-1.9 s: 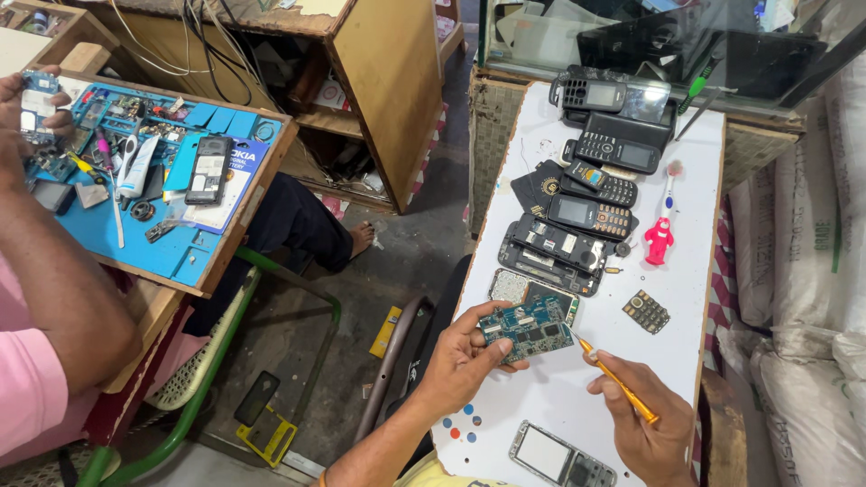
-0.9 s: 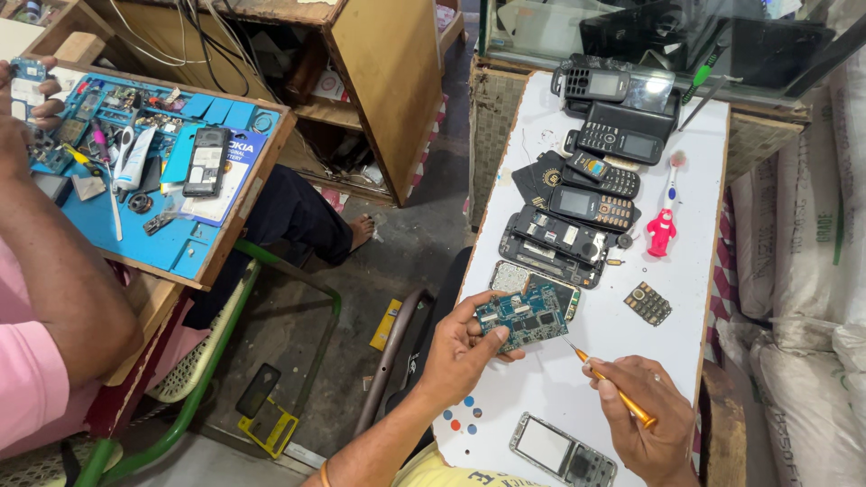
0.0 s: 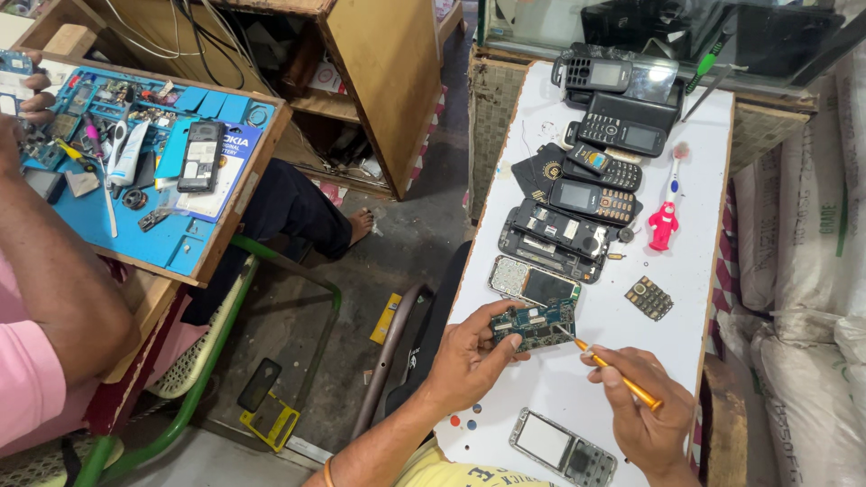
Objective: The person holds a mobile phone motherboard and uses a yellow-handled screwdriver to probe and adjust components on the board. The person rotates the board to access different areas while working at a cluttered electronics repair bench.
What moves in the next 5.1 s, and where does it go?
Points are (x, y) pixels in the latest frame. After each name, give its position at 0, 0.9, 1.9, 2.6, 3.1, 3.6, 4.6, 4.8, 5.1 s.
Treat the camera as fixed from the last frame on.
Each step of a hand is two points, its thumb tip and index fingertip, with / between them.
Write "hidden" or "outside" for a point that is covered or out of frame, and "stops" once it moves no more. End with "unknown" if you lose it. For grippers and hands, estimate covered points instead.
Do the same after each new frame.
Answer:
yellow-handled screwdriver: (616, 375) (609, 371) (599, 381) (589, 382) (601, 375) (625, 369) stops
left hand: (515, 338)/(521, 305) (508, 332)/(509, 290) (512, 337)/(510, 290) (513, 338)/(511, 292) (518, 343)/(521, 297) (513, 341)/(509, 289) (510, 327)/(508, 297) (511, 327)/(508, 298) (512, 325)/(499, 301)
right hand: (606, 368)/(599, 347) (598, 369)/(592, 346) (590, 375)/(581, 357) (578, 380)/(570, 356) (592, 373)/(586, 350) (617, 364)/(611, 343) (609, 368)/(599, 352) stops

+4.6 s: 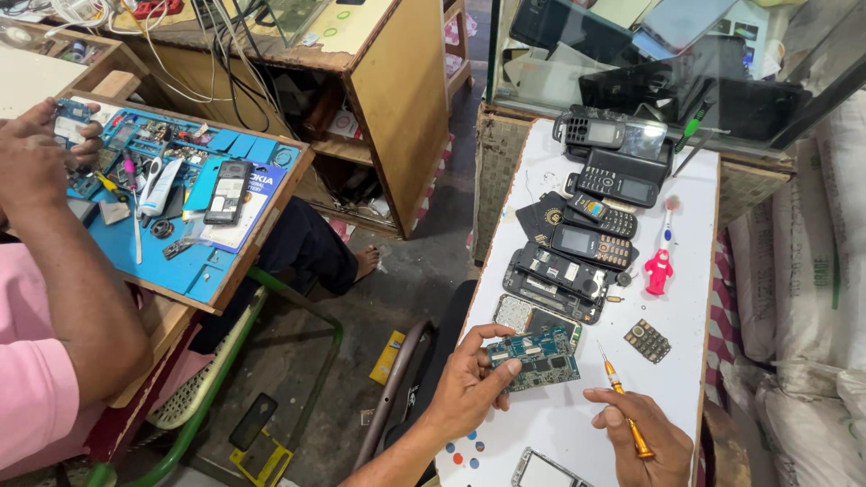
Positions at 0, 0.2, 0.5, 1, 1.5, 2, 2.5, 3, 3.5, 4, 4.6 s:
blue-green phone motherboard: (533, 360) (534, 361) (532, 356) (532, 356) (528, 358) (526, 355) (526, 359) (531, 372) (546, 400) stops
yellow-handled screwdriver: (624, 406) (625, 405) (626, 404) (626, 403) (626, 403) (624, 403) (623, 402) (625, 402) (606, 394) stops
left hand: (515, 363)/(513, 335) (516, 364)/(512, 336) (517, 362)/(504, 338) (515, 361)/(509, 337) (512, 357)/(514, 328) (511, 354)/(512, 330) (514, 357)/(510, 335) (519, 365)/(519, 341) (530, 393)/(538, 364) (538, 406)/(537, 351) (536, 426)/(533, 358)
right hand: (611, 408)/(601, 392) (612, 407)/(600, 393) (615, 406)/(600, 392) (613, 407)/(601, 390) (609, 406)/(602, 391) (610, 407)/(602, 390) (611, 406)/(600, 390) (611, 404)/(601, 389) (557, 442)/(581, 372) stops

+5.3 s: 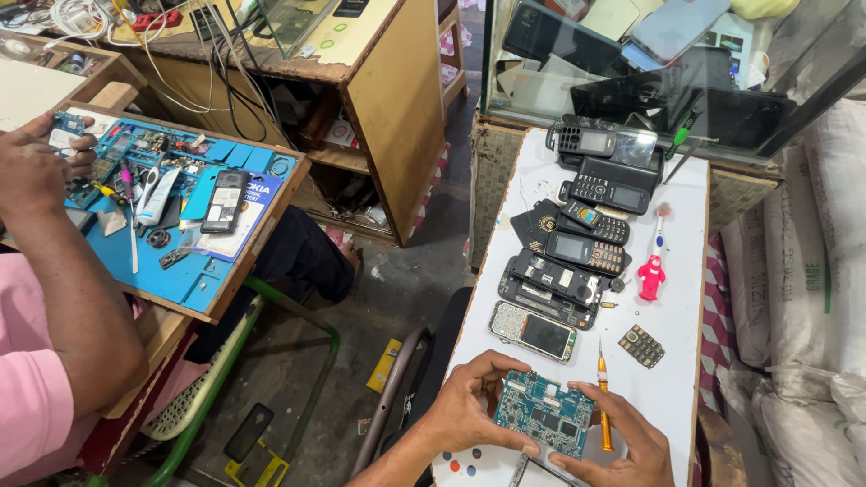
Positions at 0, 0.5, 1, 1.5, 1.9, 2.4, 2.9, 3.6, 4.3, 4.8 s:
left hand: (531, 443)/(526, 372) (536, 438)/(532, 358) (536, 440)/(533, 361) (538, 440)/(531, 364) (537, 437)/(533, 356) (537, 441)/(530, 365) (534, 443)/(523, 372) (534, 442)/(527, 366) (533, 450)/(527, 376) (534, 465)/(543, 385)
right hand: (554, 455)/(579, 381) (558, 449)/(586, 382) (559, 449)/(586, 384) (556, 449)/(583, 385) (557, 445)/(583, 380) (555, 450)/(581, 379) (554, 450)/(576, 377) (553, 450)/(582, 387) (554, 453)/(584, 383) (571, 437)/(578, 394)

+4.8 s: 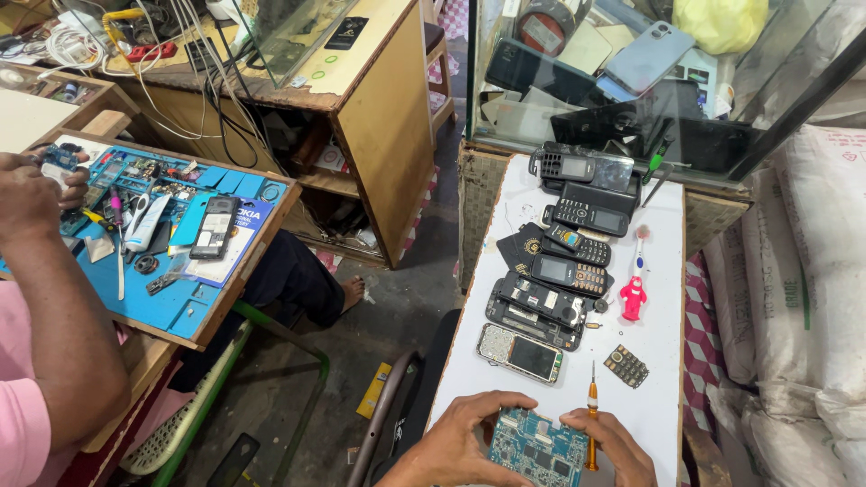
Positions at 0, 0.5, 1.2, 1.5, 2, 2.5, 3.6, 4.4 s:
blue-green phone motherboard: (539, 449) (538, 448) (546, 444) (547, 449) (550, 445) (545, 427) (542, 427) (485, 376)
yellow-handled screwdriver: (593, 421) (589, 400) (597, 418) (596, 411) (594, 404) (602, 412) (597, 441) (597, 434)
left hand: (527, 486)/(534, 406) (526, 480)/(528, 410) (525, 486)/(531, 399) (527, 486)/(527, 408) (529, 481)/(524, 405) (527, 461)/(523, 375) (545, 478)/(513, 368) (438, 353)/(527, 374)
right hand: (565, 458)/(571, 415) (565, 453)/(563, 415) (568, 459)/(574, 416) (575, 455)/(573, 414) (555, 476)/(568, 404) (550, 464)/(580, 398) (566, 453)/(576, 446) (563, 463)/(571, 419)

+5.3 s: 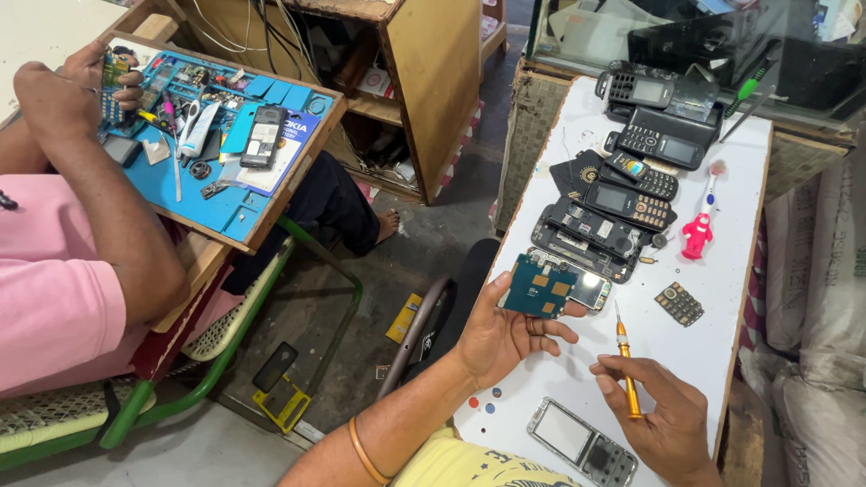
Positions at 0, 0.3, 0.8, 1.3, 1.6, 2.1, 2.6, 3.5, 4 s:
blue-green phone motherboard: (539, 288) (546, 295) (566, 323) (569, 322) (565, 321) (565, 321) (578, 337) (577, 343) (575, 344)
yellow-handled screwdriver: (626, 367) (634, 369) (635, 379) (634, 379) (634, 384) (626, 397) (646, 375) stops
left hand: (501, 272)/(566, 285) (559, 328)/(562, 268) (590, 373)/(564, 269) (560, 327)/(548, 265) (555, 322)/(548, 270) (557, 323)/(551, 272) (566, 337)/(568, 289) (569, 343)/(568, 298) (567, 343)/(564, 297)
right hand: (601, 382)/(605, 358) (621, 380)/(610, 357) (640, 385)/(620, 350) (614, 371)/(621, 349) (615, 372)/(620, 354) (608, 384)/(610, 369) (628, 362)/(635, 344) (629, 366)/(631, 348) (629, 364)/(626, 349)

